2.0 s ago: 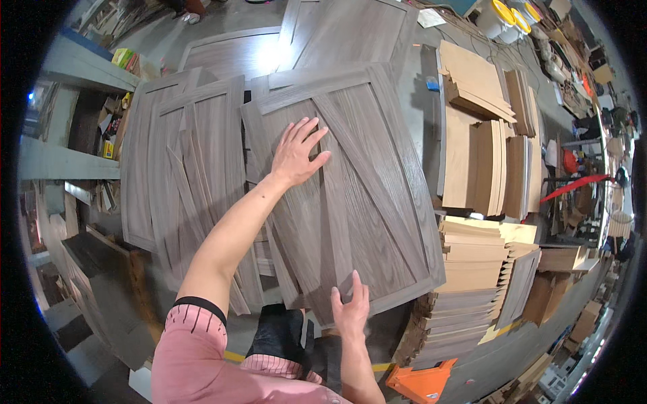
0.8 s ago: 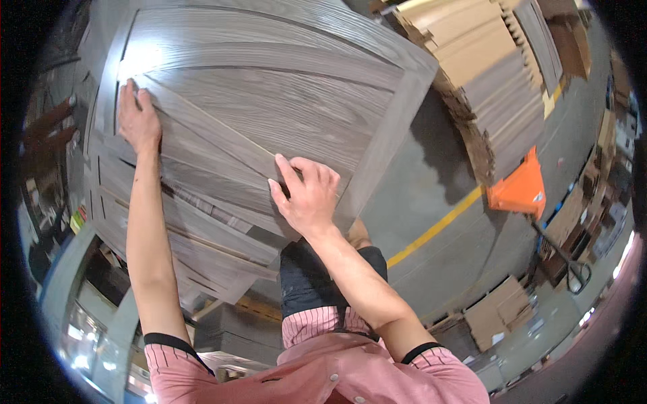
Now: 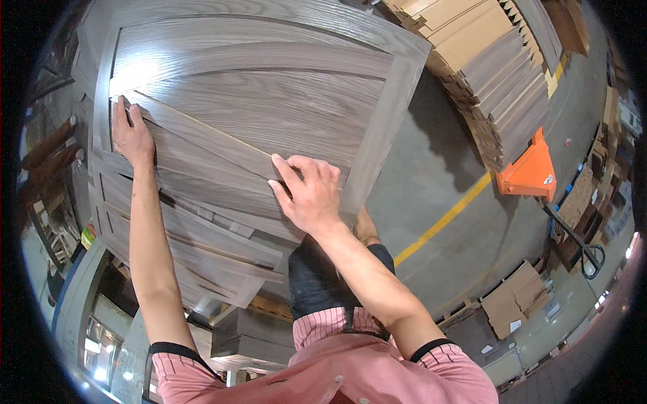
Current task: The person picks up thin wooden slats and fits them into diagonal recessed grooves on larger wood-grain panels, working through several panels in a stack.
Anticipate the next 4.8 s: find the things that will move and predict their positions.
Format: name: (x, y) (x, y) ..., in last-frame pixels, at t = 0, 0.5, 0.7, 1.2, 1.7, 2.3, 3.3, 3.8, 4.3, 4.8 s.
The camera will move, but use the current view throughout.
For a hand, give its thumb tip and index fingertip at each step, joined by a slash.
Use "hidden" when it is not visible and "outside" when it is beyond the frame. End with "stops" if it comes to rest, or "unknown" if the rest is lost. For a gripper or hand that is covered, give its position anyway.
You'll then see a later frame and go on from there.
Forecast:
thin grey wood-grain slat: (220, 150) (192, 143) (181, 145) (174, 139) (167, 138) (164, 135) (168, 133) (167, 133) (173, 137) (172, 142)
left hand: (133, 106)/(119, 95) (150, 101)/(130, 93) (142, 107)/(123, 98) (148, 101)/(131, 87) (153, 97)/(138, 79) (156, 85)/(142, 61) (154, 93)/(142, 68) (150, 91)/(141, 68) (178, 97)/(151, 82) (175, 100)/(147, 90)
right hand: (275, 184)/(276, 157) (286, 184)/(287, 160) (285, 182)/(285, 157) (295, 174)/(291, 156) (302, 171)/(293, 157) (305, 172)/(296, 157) (297, 178)/(290, 164) (298, 177)/(289, 163) (298, 175)/(289, 159) (291, 180)/(283, 162)

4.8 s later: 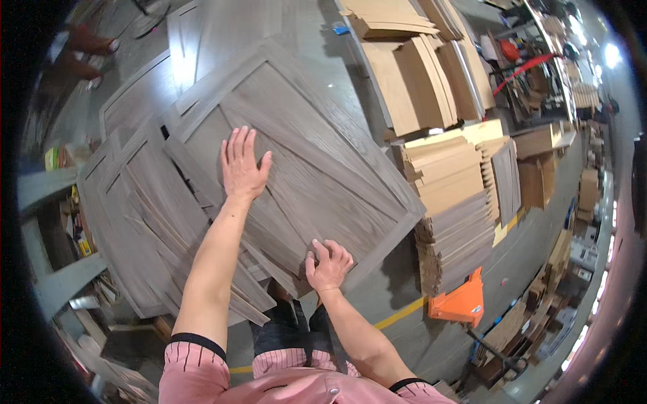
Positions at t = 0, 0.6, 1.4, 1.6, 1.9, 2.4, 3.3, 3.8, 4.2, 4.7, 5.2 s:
left hand: (267, 154)/(252, 129) (279, 192)/(264, 168) (281, 198)/(260, 174) (289, 196)/(268, 173) (295, 193)/(275, 169) unknown
right hand: (311, 255)/(315, 242) (306, 251)/(310, 239) (354, 197)/(365, 181) (360, 201)/(373, 184) (367, 199)/(380, 182) (363, 196)/(377, 178) (361, 200)/(373, 182) (360, 200)/(374, 182) (349, 198)/(362, 181) stops

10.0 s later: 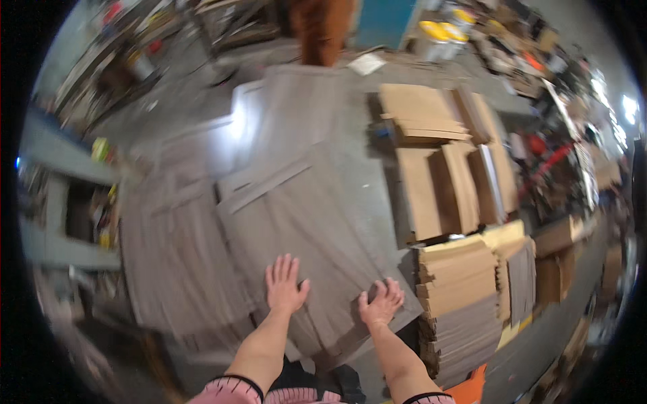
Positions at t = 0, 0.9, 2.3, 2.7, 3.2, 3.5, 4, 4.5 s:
right hand: (364, 296)/(378, 283) (371, 294)/(385, 280) (321, 345)/(323, 338) (324, 348)/(325, 338) (335, 353)/(336, 342) (336, 353)/(337, 343) (339, 351)/(341, 335) (338, 352)/(341, 337)

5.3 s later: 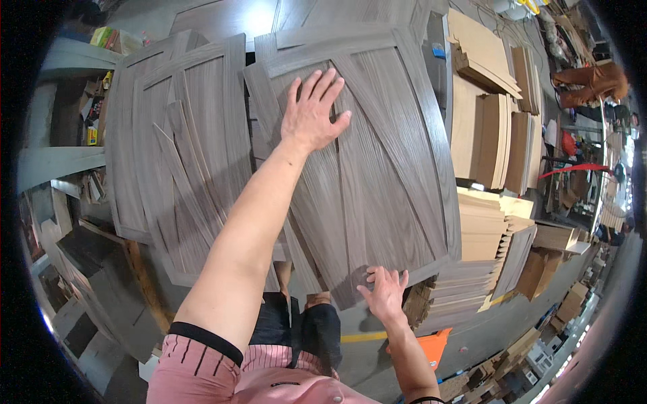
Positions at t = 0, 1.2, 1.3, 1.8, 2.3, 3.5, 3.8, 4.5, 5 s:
left hand: (344, 112)/(338, 77) (351, 115)/(356, 85) (346, 114)/(352, 85) (340, 113)/(344, 87) (341, 109)/(346, 84) (349, 113)/(356, 86) (356, 107)/(367, 82) (363, 108)/(371, 85) (361, 110)/(369, 85)
right hand: (361, 288)/(371, 273) (362, 285)/(371, 268) (360, 284)/(370, 267) (356, 281)/(364, 263) (356, 282)/(361, 260) (358, 286)/(366, 270) (361, 285)/(371, 269) stops

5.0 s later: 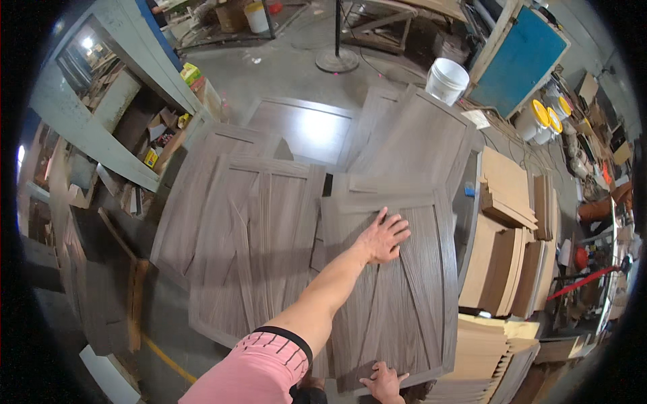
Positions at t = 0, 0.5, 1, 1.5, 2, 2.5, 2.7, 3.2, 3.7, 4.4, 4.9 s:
left hand: (397, 249)/(407, 229) (396, 250)/(406, 231) (399, 248)/(407, 231) (399, 246)/(406, 230) (400, 246)/(407, 231) (398, 245)/(405, 230) (402, 248)/(409, 231) (389, 240)/(399, 226) (387, 238)/(397, 224) (386, 235)/(387, 215) (390, 244)/(394, 222)

